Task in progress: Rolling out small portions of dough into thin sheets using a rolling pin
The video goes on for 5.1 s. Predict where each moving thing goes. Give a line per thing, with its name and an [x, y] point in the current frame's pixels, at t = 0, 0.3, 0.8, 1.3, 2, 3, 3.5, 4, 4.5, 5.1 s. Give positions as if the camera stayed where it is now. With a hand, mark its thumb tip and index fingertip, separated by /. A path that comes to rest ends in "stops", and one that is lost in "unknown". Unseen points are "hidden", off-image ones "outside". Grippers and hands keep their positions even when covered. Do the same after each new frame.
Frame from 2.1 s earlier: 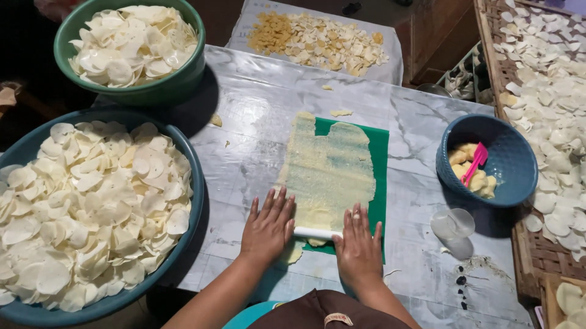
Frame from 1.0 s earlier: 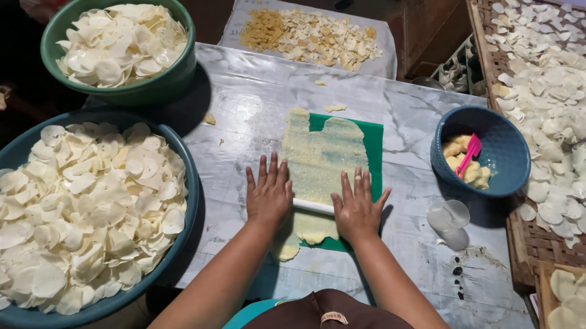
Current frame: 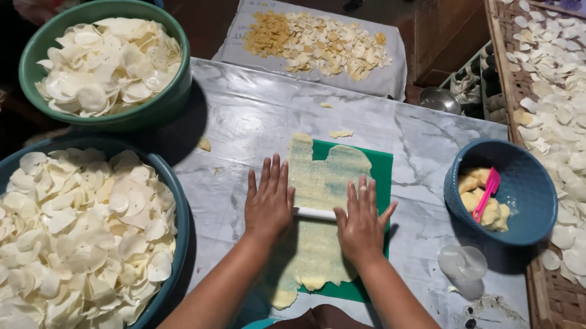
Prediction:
white rolling pin: [315, 214] [316, 197] [321, 187] [319, 168] [323, 149] [327, 181] [318, 272] [312, 272] [313, 269] [310, 298]
left hand: [294, 188]/[285, 163] [297, 181]/[288, 159] [298, 176]/[289, 152] [304, 136]/[295, 116] [306, 114]/[296, 95] [306, 176]/[305, 170] [288, 265]/[292, 260] [291, 247]/[290, 217] [291, 245]/[285, 217] [272, 287]/[282, 279]
right hand: [334, 208]/[349, 183] [333, 196]/[352, 173] [329, 193]/[348, 168] [334, 153]/[351, 130] [337, 129]/[356, 108] [351, 196]/[349, 182] [351, 292]/[343, 267] [339, 260]/[350, 236] [335, 253]/[348, 226] [348, 315]/[343, 293]

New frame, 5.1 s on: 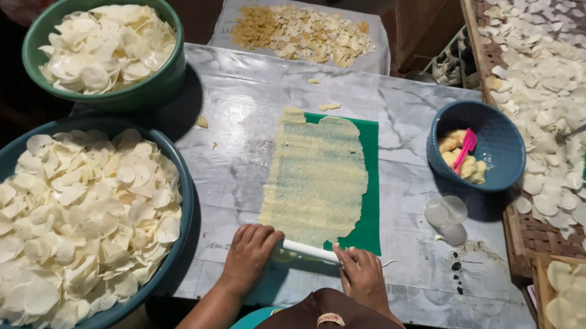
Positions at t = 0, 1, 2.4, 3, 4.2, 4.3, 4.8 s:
white rolling pin: [308, 250] [289, 176] [288, 173] [289, 174] [284, 175] [285, 174] [287, 170]
pink plastic scraper: [465, 150] [483, 142] [474, 166] stops
small portion of yellow dough: hidden hidden [453, 128] [400, 137] [365, 184] [364, 175] [369, 187]
left hand: [272, 242]/[280, 235] [252, 202]/[260, 184] [253, 199]/[258, 182] [251, 197]/[257, 182] [248, 199]/[254, 184] [248, 200]/[254, 184] [251, 194]/[255, 179]
right hand: [344, 265]/[337, 242] [497, 163]/[491, 149] [451, 130]/[451, 125] [405, 148]/[409, 126] [369, 184]/[379, 172] [362, 179]/[369, 167] [378, 173]/[377, 167]

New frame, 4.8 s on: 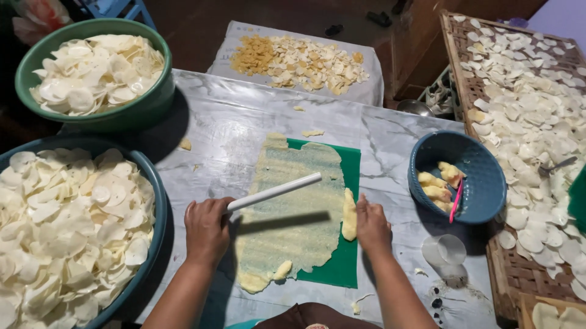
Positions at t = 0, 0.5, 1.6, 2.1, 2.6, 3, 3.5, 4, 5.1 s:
white rolling pin: [269, 193] [338, 206] [344, 214] [355, 230] [352, 229] [351, 214] [350, 204] [350, 185] [344, 192]
left hand: [231, 215]/[236, 200] [322, 204]/[323, 189] [327, 193]/[323, 171] [330, 224]/[337, 215] [333, 228]/[334, 204] [340, 195]/[332, 173] [344, 188]/[334, 168] [335, 187]/[343, 179] [341, 175]/[335, 157]
right hand: [362, 200]/[363, 194] [367, 205]/[377, 191] [369, 212]/[381, 192] [383, 245]/[387, 223] [372, 251]/[386, 225] [372, 215]/[387, 195] [364, 207]/[380, 184] [374, 204]/[374, 184] [364, 192]/[379, 171]

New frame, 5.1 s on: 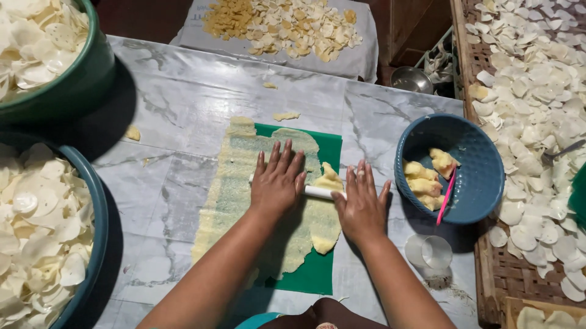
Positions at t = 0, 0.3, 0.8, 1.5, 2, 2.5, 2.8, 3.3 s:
white rolling pin: [311, 190] [310, 188] [306, 234] [314, 242] [303, 262] [303, 226] [308, 200] [307, 191]
left hand: [307, 173]/[302, 151] [304, 166]/[297, 143] [285, 230]/[296, 221] [299, 218]/[296, 199] [270, 262]/[287, 237] [295, 224]/[285, 197] [299, 173]/[291, 152] [299, 158]/[287, 133]
right hand: [333, 191]/[350, 166] [330, 184]/[345, 161] [354, 257]/[347, 233] [347, 233]/[353, 213] [333, 282]/[337, 252] [325, 234]/[346, 208] [330, 178]/[350, 154] [330, 165]/[352, 141]

